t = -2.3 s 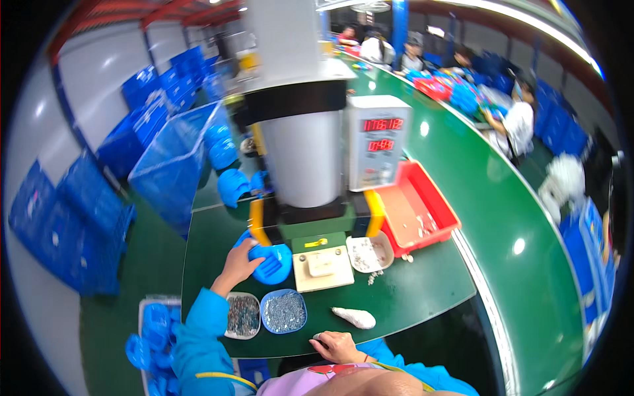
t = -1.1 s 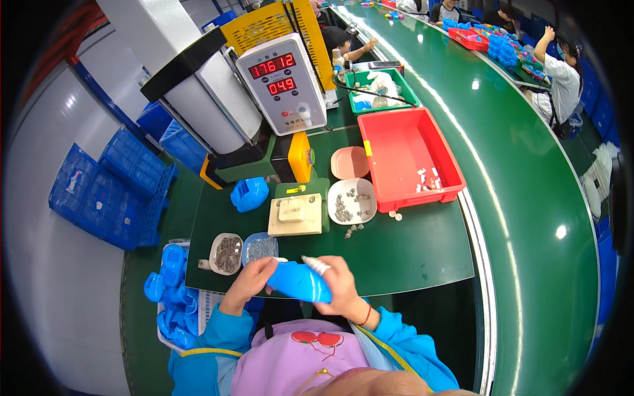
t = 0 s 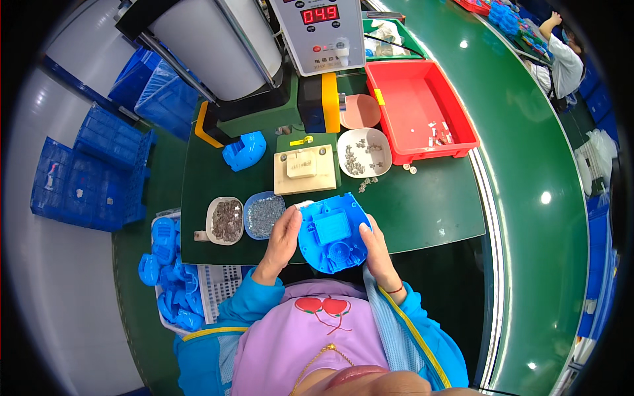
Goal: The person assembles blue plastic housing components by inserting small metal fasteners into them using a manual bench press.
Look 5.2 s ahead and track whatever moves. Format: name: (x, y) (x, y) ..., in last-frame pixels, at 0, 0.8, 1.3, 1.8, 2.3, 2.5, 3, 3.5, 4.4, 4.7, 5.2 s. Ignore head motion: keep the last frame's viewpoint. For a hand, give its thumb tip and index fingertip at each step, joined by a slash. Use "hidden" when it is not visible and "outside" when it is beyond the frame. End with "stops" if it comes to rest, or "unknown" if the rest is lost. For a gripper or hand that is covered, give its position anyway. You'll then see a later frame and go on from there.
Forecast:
blue plastic housing shell: (333, 234) (322, 231) (333, 231) (323, 234) (310, 232) (311, 232) (314, 231) (308, 236) stops
left hand: (298, 212)/(310, 213) (288, 218)/(294, 205) (271, 229)/(267, 224) (278, 225)/(276, 221) (270, 222)/(269, 214) (269, 223)/(270, 215) (270, 223)/(268, 220) (264, 226)/(262, 224) (297, 215)/(293, 210) (298, 214)/(293, 209) (302, 217)/(301, 203)
right hand: (360, 225)/(350, 215) (359, 220)/(343, 211) (357, 220)/(351, 211) (345, 224)/(344, 212) (333, 227)/(333, 214) (333, 228)/(333, 215) (337, 225)/(336, 215) (329, 231)/(329, 219) (319, 234)/(325, 213) stops

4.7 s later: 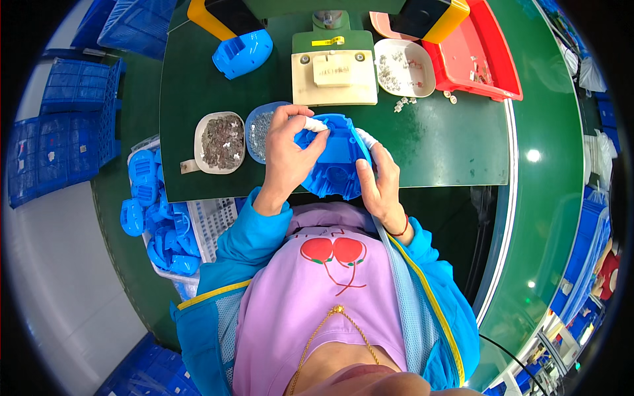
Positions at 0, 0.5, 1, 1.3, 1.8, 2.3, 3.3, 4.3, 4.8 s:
blue plastic housing shell: (334, 156) (332, 159) (336, 161) (345, 156) (332, 72) (334, 69) (334, 69) (336, 144) (339, 142)
left hand: (324, 133)/(318, 126) (330, 136)/(328, 118) (331, 139)/(329, 119) (312, 141)/(317, 126) (292, 47)/(308, 58) (229, 26)/(213, 6) (211, 34)/(195, 20) (250, 146)/(227, 128) (227, 141)/(227, 136)
right hand: (355, 161)/(362, 135) (358, 165)/(364, 137) (361, 167)/(366, 139) (394, 140)/(372, 133) (376, 55)/(371, 68) (442, 29)/(462, 6) (468, 43)/(476, 21) (382, 132)/(376, 111) (391, 126)/(381, 110)

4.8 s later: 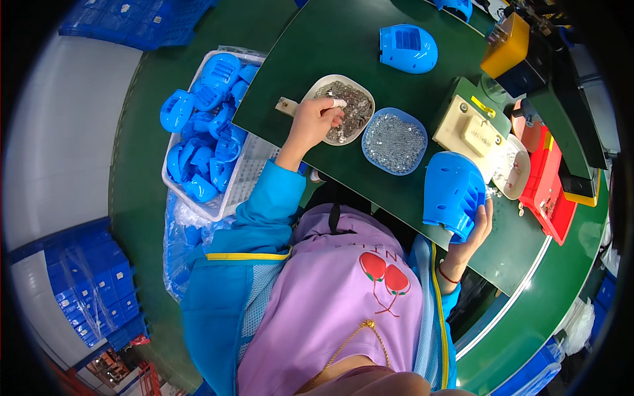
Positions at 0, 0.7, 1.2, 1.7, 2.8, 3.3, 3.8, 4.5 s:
blue plastic housing shell: (454, 195) (479, 193) (497, 207) (438, 191) (454, 187) (447, 185) outside outside
left hand: (337, 110)/(339, 105) (418, 188)/(422, 183) (433, 193)/(437, 165) (411, 186)/(413, 148) (436, 215)/(425, 155) (433, 197)/(416, 145) outside outside
right hand: (483, 206)/(479, 186) (462, 206)/(507, 198) (462, 219)/(508, 216) (485, 197)/(489, 194) (460, 202)/(470, 201) (500, 259)/(518, 213) (410, 206)/(408, 200) (393, 213)/(404, 213)

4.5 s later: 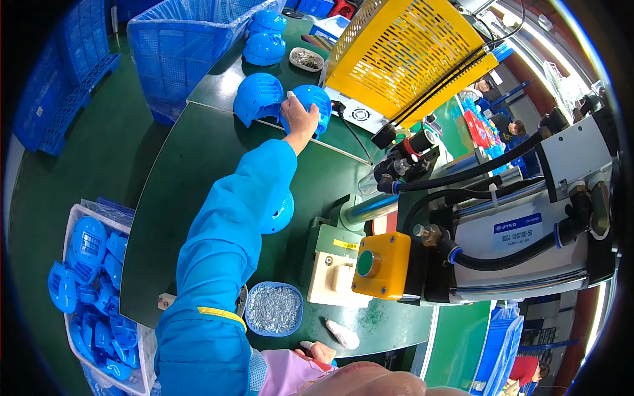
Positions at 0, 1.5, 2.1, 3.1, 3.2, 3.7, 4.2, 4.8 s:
blue plastic housing shell: (278, 211) (306, 368) (361, 346) (344, 355) (343, 356) (341, 355) stops
left hand: (315, 106)/(287, 91) (279, 332)/(283, 317) (261, 309)/(260, 308) (249, 307)/(250, 302) (249, 307)/(249, 303) (247, 305)/(250, 302) (260, 311)/(266, 305) (248, 305)/(248, 304)
right hand: (294, 348)/(303, 345) (300, 364)/(300, 352) (377, 337)/(364, 320) (344, 338)/(335, 326) (342, 339)/(333, 326) (340, 339)/(330, 325) stops

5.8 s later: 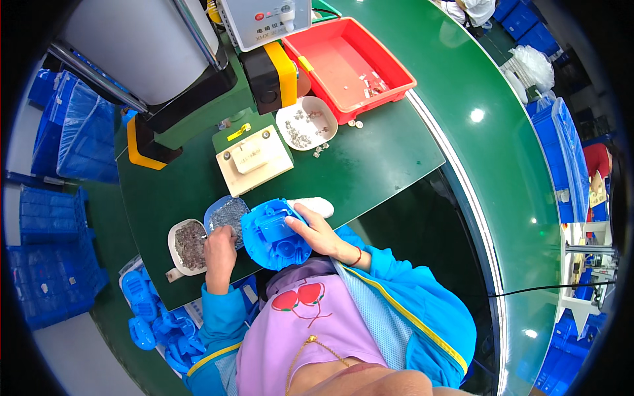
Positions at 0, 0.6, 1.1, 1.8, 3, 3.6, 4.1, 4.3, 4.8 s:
blue plastic housing shell: (276, 235) (275, 237) (278, 237) (278, 228) (277, 229) (279, 230) (286, 224) (290, 221) (255, 156)
left hand: (233, 238)/(230, 235) (232, 235)/(232, 230) (228, 234)/(225, 231) (222, 233)/(218, 227) (266, 212)/(258, 208) (269, 210)/(264, 198) (266, 213)/(258, 191) (252, 221)/(257, 208) (218, 158)/(233, 160)
right hand: (287, 220)/(286, 214) (286, 223)/(285, 217) (288, 222)/(287, 216) (291, 212)/(285, 201) (286, 226)/(287, 203) (290, 221)/(287, 203) (305, 198)/(292, 192) (316, 185)/(292, 191) (281, 124)/(285, 139)

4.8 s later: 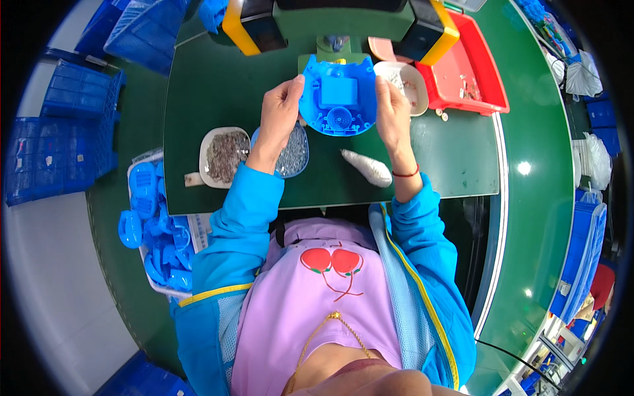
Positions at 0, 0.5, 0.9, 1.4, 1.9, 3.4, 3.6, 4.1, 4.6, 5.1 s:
blue plastic housing shell: (339, 96) (328, 94) (336, 92) (336, 92) (336, 92) (341, 157) (336, 160) (333, 163) (350, 139) (360, 137)
left hand: (300, 81)/(312, 90) (292, 76)/(301, 81) (238, 41)/(208, 23) (243, 51)/(215, 37) (238, 49)/(215, 35) (228, 154)/(227, 154) (230, 154)/(229, 150) (236, 153)/(238, 148) (306, 165)/(306, 158) (334, 161)/(330, 160)
right hand: (381, 79)/(374, 95) (365, 72)/(357, 87) (416, 48)/(441, 21) (407, 55)/(443, 44) (419, 55)/(449, 41) (379, 138)/(375, 138) (369, 142)/(370, 136) (367, 147)/(367, 135) (371, 143)/(399, 118) (360, 161)/(414, 134)

